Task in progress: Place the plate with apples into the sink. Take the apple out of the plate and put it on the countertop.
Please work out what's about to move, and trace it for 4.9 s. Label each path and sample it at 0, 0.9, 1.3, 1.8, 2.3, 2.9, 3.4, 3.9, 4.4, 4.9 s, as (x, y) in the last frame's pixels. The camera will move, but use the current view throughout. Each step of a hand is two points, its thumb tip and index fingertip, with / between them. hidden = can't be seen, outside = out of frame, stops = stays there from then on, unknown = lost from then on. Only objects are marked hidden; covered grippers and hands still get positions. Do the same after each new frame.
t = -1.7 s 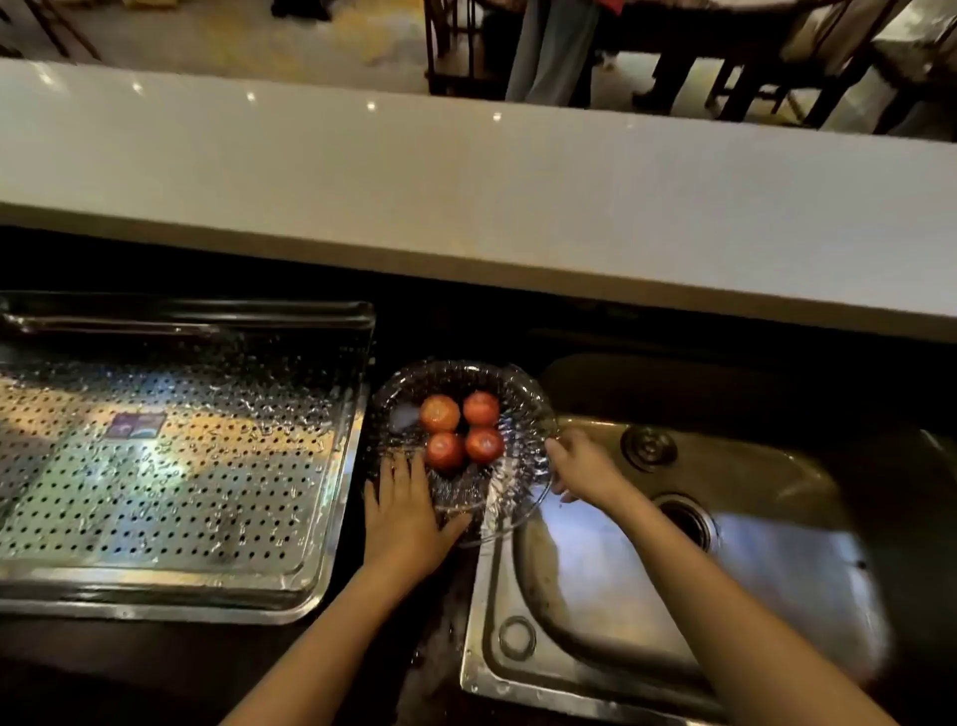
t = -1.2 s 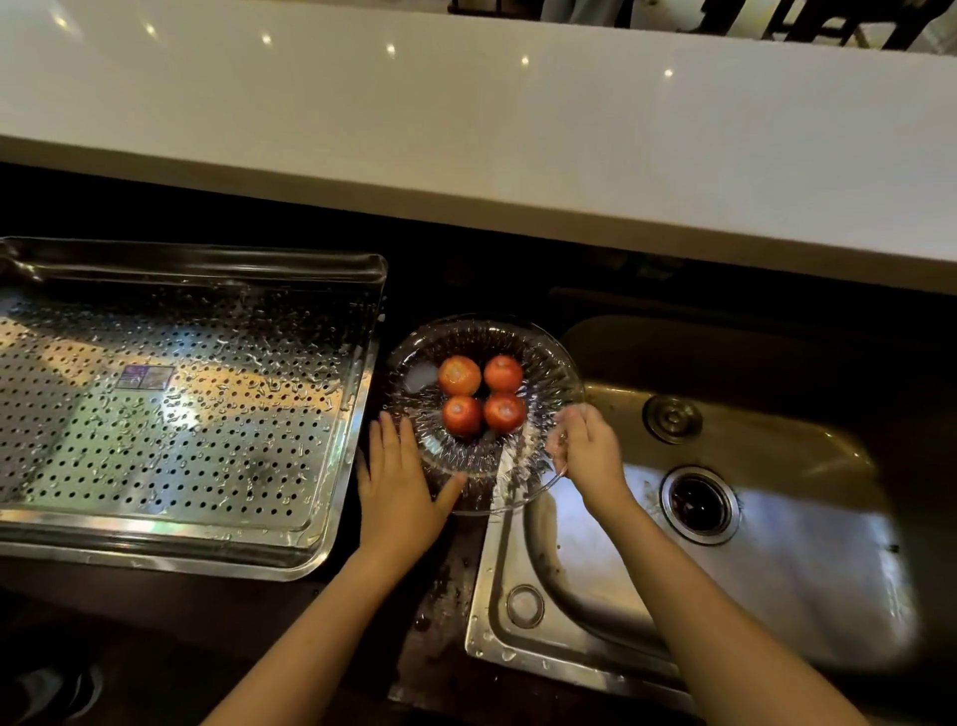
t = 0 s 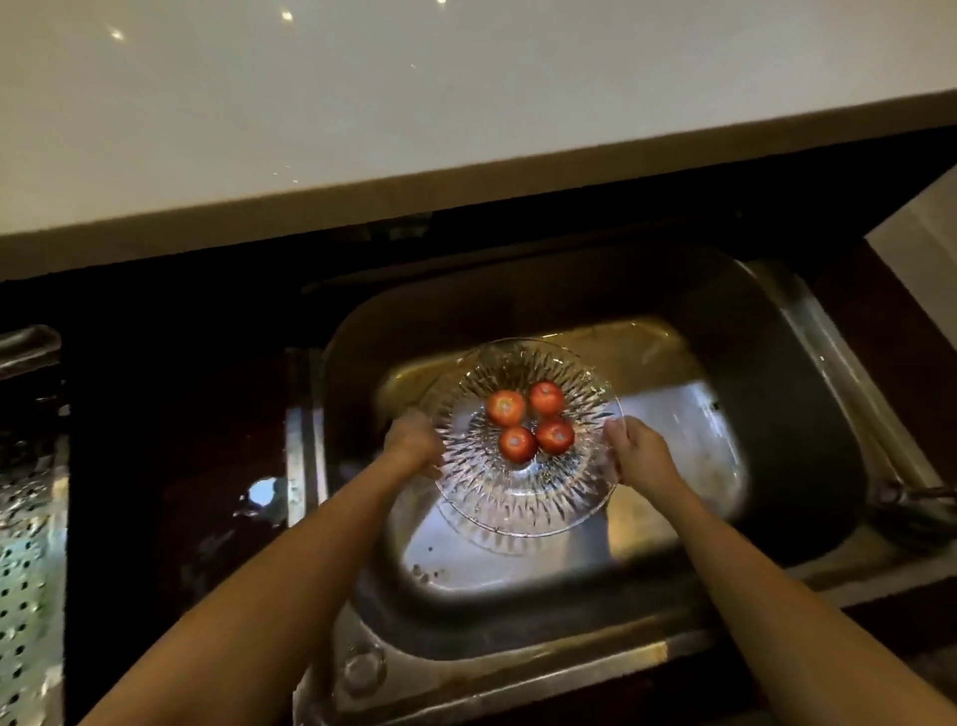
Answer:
clear glass plate: (520, 437) (540, 444) (537, 455) stops
red apple: (517, 443) (534, 458) (535, 457) (516, 439) (497, 248) (471, 85) stops
dark red apple: (555, 436) (566, 455) (565, 453) (554, 427) (581, 228) (561, 74) stops
orange-red apple: (505, 407) (525, 423) (525, 423) (525, 423) (525, 423) (525, 423) (525, 423) (528, 422) (525, 426) (538, 416)
small red apple: (546, 398) (560, 419) (560, 419) (560, 419) (560, 419) (560, 419) (560, 419) (560, 419) (558, 420) (574, 406)
left hand: (439, 455)/(438, 447) (483, 449)/(474, 415) (545, 473)/(525, 431) (526, 458)/(512, 416) (529, 280)/(499, 197) (494, 102)/(468, 45) (483, 101)/outside (538, 448)/(531, 390) (523, 446)/(525, 409) (539, 440)/(550, 402)
right hand: (611, 422)/(607, 443) (620, 438)/(631, 427) (554, 472)/(570, 443) (549, 449)/(553, 411) (560, 264)/(583, 194) (529, 95)/(569, 41) (557, 93)/(616, 6) (573, 430)/(587, 383) (555, 438)/(567, 400) (578, 425)/(577, 380)

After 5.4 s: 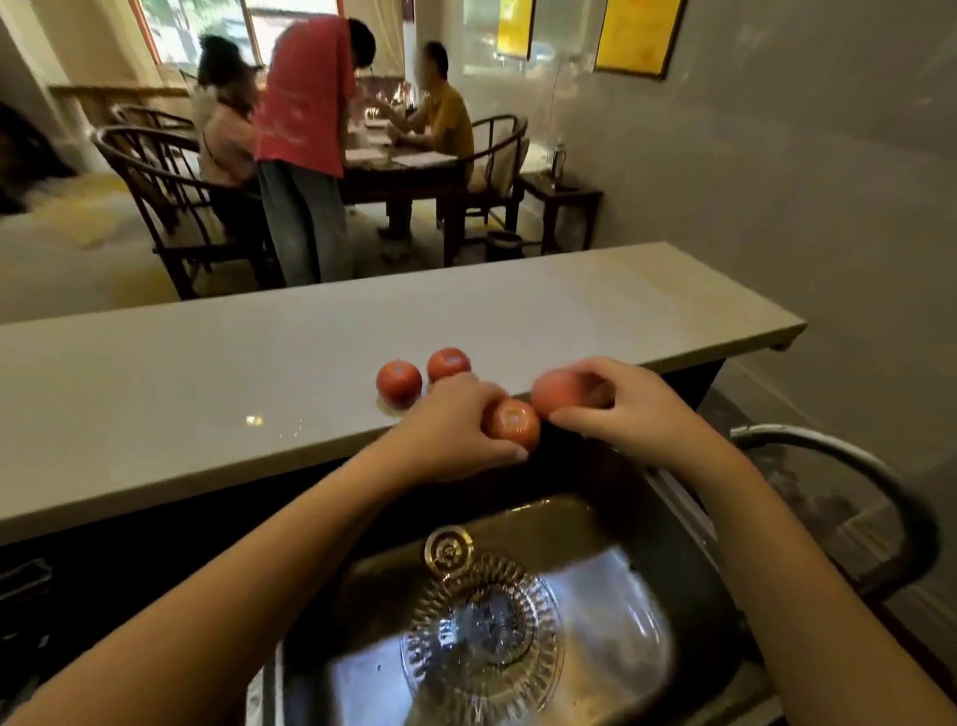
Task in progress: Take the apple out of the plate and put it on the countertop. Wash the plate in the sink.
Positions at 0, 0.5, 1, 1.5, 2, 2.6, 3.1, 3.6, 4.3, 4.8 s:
clear glass plate: (481, 639) (481, 639) (481, 639) (481, 639) (481, 639) (480, 637) (535, 575) (617, 531) (643, 524) (659, 525)
orange-red apple: (511, 425) (508, 337) (505, 350) stops
small red apple: (559, 394) (549, 335) (542, 344) stops
left hand: (527, 449)/(513, 405) (523, 350)/(506, 323) (517, 362)/(496, 338) (500, 393)/(495, 361) (449, 620)/(441, 599) (417, 614)/(409, 616) (444, 543)/(449, 539) (513, 511)/(513, 507) (534, 505)/(540, 503) (540, 496)/(546, 495)
right hand: (546, 415)/(554, 370) (535, 347)/(552, 324) (526, 359)/(548, 342) (555, 463)/(573, 401) (540, 644)/(554, 607) (543, 638)/(567, 635) (652, 560)/(659, 566) (762, 599)/(741, 590) (750, 602)/(737, 592) (791, 552)/(760, 558)

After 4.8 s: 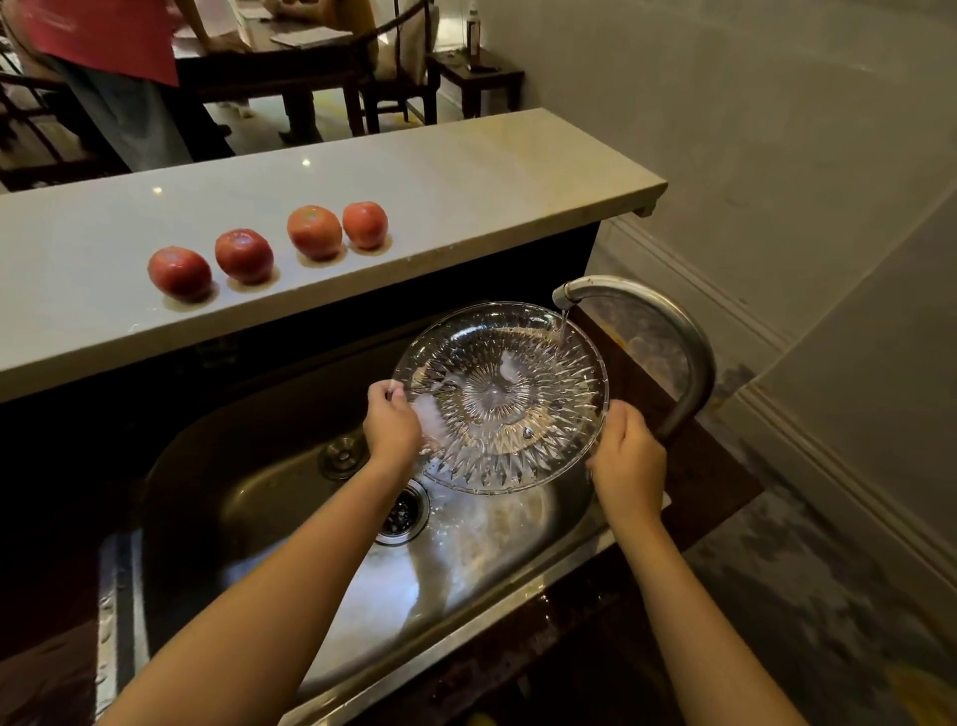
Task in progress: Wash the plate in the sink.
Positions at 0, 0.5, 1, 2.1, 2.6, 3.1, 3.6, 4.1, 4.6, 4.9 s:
clear glass plate: (501, 397) (528, 384) (543, 373) (518, 362) (506, 358) (522, 358) (526, 340) (528, 356) (533, 353) (538, 336)
left hand: (394, 386)/(403, 385) (511, 413)/(489, 376) (516, 353)/(513, 321) (542, 422)/(534, 377) (561, 340)/(561, 303) (537, 429)/(550, 386) (614, 353)/(622, 310) (524, 325)/(530, 291) (557, 432)/(573, 387) (588, 380)/(595, 335)
right hand: (615, 404)/(597, 415) (618, 364)/(592, 376) (629, 369)/(597, 382) (611, 370)/(583, 377) (609, 377)/(576, 383) (624, 369)/(585, 376) (641, 359)/(602, 364) (634, 372)/(596, 377) (637, 367)/(607, 365) (640, 358)/(616, 350)

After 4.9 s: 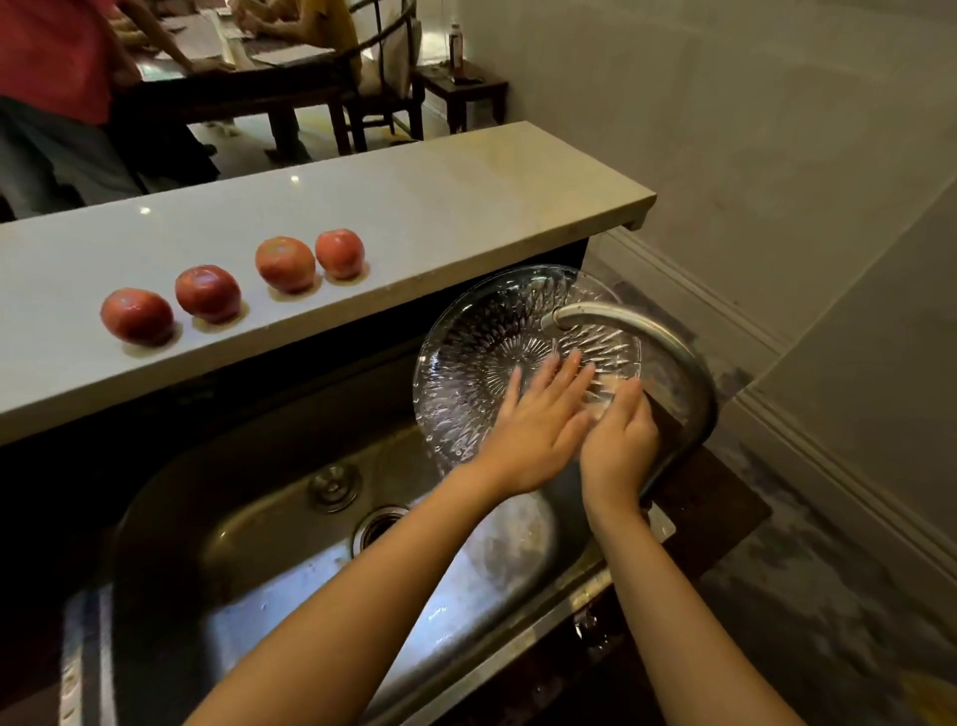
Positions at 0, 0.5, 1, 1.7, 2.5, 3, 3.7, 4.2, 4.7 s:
clear glass plate: (526, 374) (506, 388) (525, 392) (515, 409) (476, 428) (471, 437) (480, 421) (503, 409) (476, 415)
left hand: (583, 409)/(588, 360) (551, 343)/(551, 296) (564, 470)/(570, 420) (534, 530)/(553, 466) (398, 383)/(403, 382) (564, 355)/(565, 340) (556, 362)/(561, 333) (517, 458)/(497, 398) (435, 386)/(444, 364)
right hand: (637, 385)/(612, 375) (608, 392)/(579, 383) (628, 397)/(599, 391) (626, 391)/(590, 405) (567, 381)/(554, 403) (573, 373)/(544, 384) (581, 365)/(552, 370) (600, 358)/(576, 378) (558, 363)/(556, 377)

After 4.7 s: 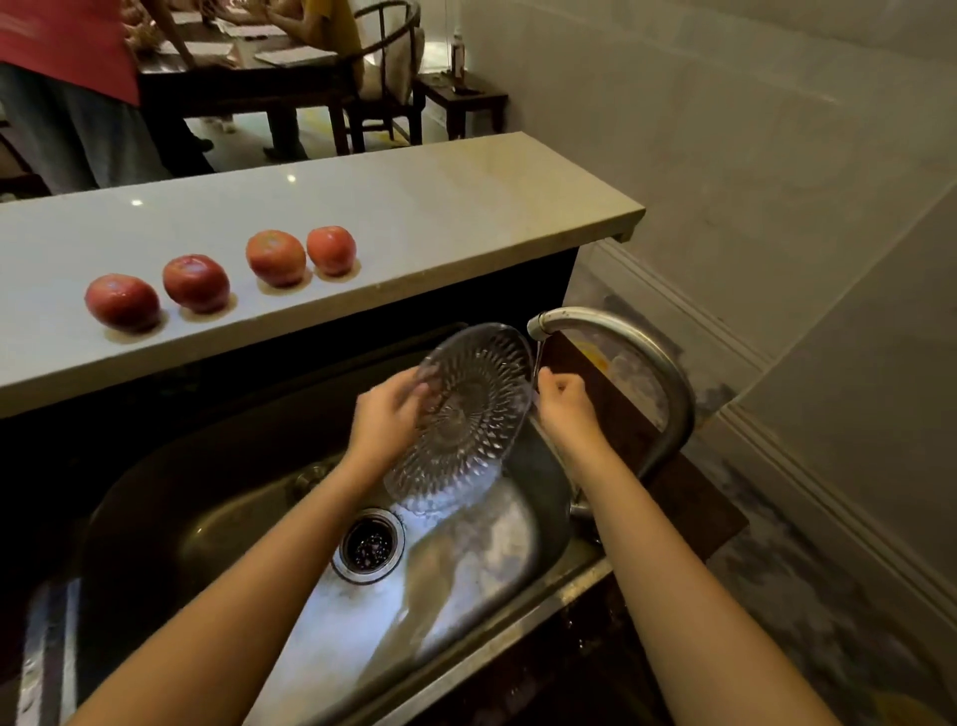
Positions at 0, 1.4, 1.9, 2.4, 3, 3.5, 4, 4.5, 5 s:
clear glass plate: (461, 416) (488, 395) (474, 401) (458, 406) (459, 423) (430, 411) (425, 434) (393, 459) (160, 592)
left hand: (421, 385)/(431, 364) (472, 394)/(457, 354) (524, 340)/(516, 299) (565, 394)/(562, 346) (376, 392)/(392, 400) (379, 370)/(388, 370) (379, 407)/(377, 401) (327, 442)/(332, 429) outside
right hand: (544, 368)/(541, 382) (601, 369)/(567, 390) (602, 379)/(572, 386) (587, 390)/(557, 397) (578, 394)/(548, 417) (580, 484)/(576, 478) (582, 484)/(572, 481) (512, 461)/(515, 429) (255, 482)/(268, 498)

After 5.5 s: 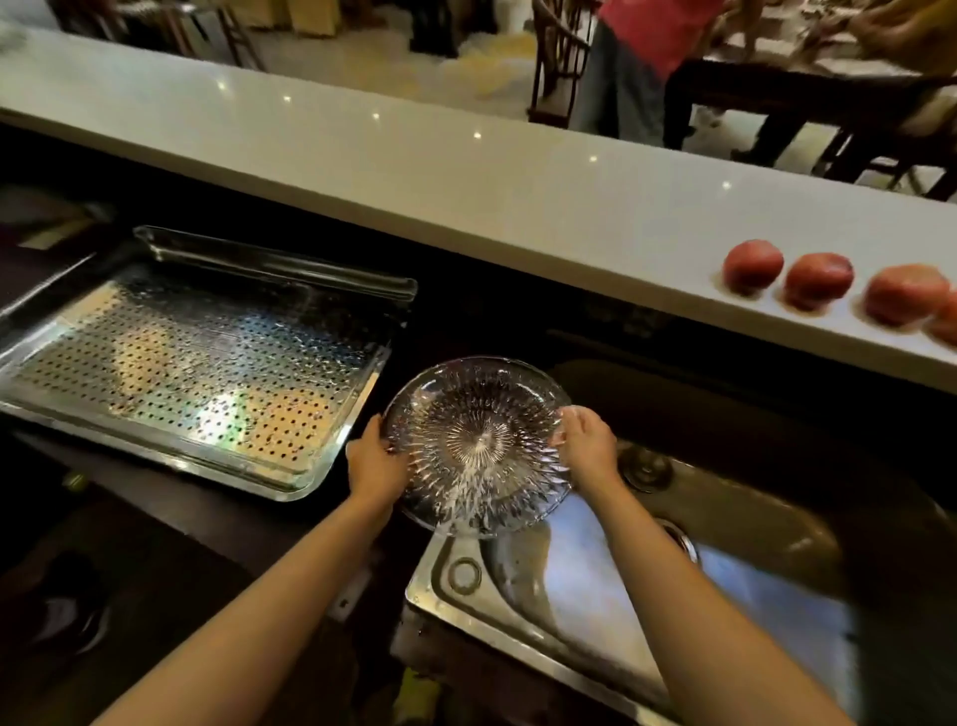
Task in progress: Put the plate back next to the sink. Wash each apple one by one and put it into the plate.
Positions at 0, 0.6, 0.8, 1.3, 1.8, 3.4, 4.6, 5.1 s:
red apple: (752, 266) (752, 266) (752, 266) (752, 266) (779, 281) outside outside outside
left hand: (412, 449)/(383, 418) (426, 452)/(403, 401) (524, 377)/(517, 332) (767, 291)/(740, 223) (807, 309)/(788, 256) outside outside outside
right hand: (565, 409)/(552, 425) (552, 415)/(544, 429) (637, 390)/(642, 383) (774, 356)/(878, 303) (764, 377)/(872, 310) outside outside outside

